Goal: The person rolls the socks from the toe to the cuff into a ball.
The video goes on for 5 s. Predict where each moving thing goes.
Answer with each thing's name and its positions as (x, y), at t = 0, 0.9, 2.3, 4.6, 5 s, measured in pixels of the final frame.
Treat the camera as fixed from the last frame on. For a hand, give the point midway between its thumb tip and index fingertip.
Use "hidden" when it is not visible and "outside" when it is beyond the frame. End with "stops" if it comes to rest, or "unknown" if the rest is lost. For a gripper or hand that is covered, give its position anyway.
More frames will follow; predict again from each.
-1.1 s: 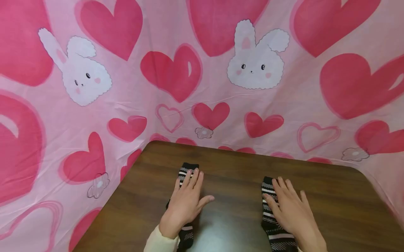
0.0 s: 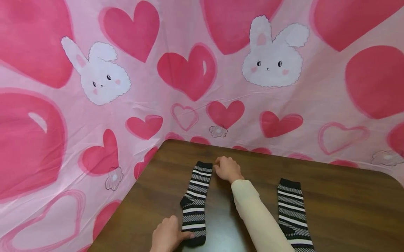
black and white striped sock: (195, 203) (195, 202) (253, 207) (297, 219) (299, 220)
left hand: (185, 238) (185, 223) (253, 239) unknown
right hand: (215, 166) (210, 167) (253, 162) (302, 177) (306, 211)

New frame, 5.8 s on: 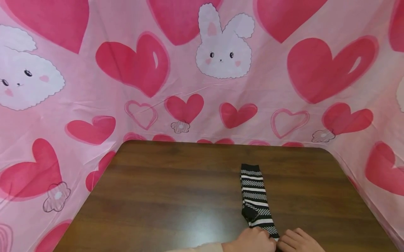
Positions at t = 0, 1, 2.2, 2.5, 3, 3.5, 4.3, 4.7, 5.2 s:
left hand: outside (268, 251) (258, 231) (257, 231) (253, 239) (253, 231) (254, 218) (253, 227) (252, 224)
right hand: outside (276, 241) (266, 234) (264, 231) (265, 244) (264, 235) (260, 219) (261, 228) (260, 231)

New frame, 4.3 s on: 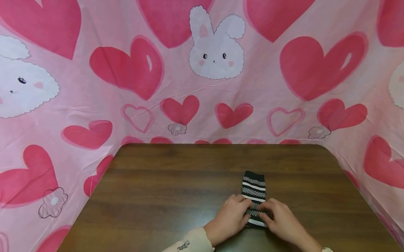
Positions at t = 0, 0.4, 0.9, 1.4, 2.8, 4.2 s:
left hand: (252, 215) (251, 225) (250, 222) (250, 220) (249, 221) (251, 213)
right hand: (258, 216) (259, 225) (259, 228) (258, 224) stops

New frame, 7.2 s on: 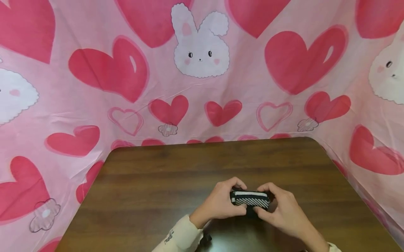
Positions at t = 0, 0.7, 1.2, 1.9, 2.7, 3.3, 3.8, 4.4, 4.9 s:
black and white striped sock: (251, 200) (243, 179) (243, 183) (247, 182) (237, 213) (234, 208) (237, 205) (244, 202) (253, 193)
black and white striped sock: (251, 200) (243, 179) (243, 183) (247, 182) (237, 213) (234, 208) (237, 205) (244, 202) (253, 193)
left hand: (247, 202) (237, 178) (239, 181) (236, 179) (240, 189) (235, 189) (232, 192) (231, 201) (234, 199)
right hand: (257, 203) (252, 176) (248, 176) (251, 180) (237, 213) (240, 195) (246, 198) (254, 196) (265, 188)

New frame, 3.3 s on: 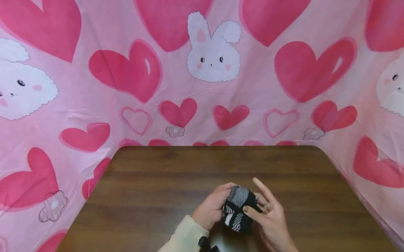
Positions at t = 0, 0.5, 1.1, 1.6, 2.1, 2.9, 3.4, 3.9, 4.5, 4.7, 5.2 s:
black and white striped sock: (240, 210) (244, 208) (252, 204) (261, 195) (264, 191) (256, 184) (245, 199) (244, 206) (244, 198) (242, 193) (240, 192)
black and white striped sock: (240, 210) (244, 208) (252, 204) (261, 195) (264, 191) (256, 184) (245, 199) (244, 206) (244, 198) (242, 193) (240, 192)
left hand: (241, 191) (240, 194) (240, 202) (242, 201) (247, 203) (242, 194) (247, 192) (247, 198) (243, 192) (244, 189) (242, 188)
right hand: (247, 198) (252, 201) (261, 199) (272, 191) (277, 184) (264, 184) (257, 194) (254, 195) (261, 193) (260, 196) (256, 199)

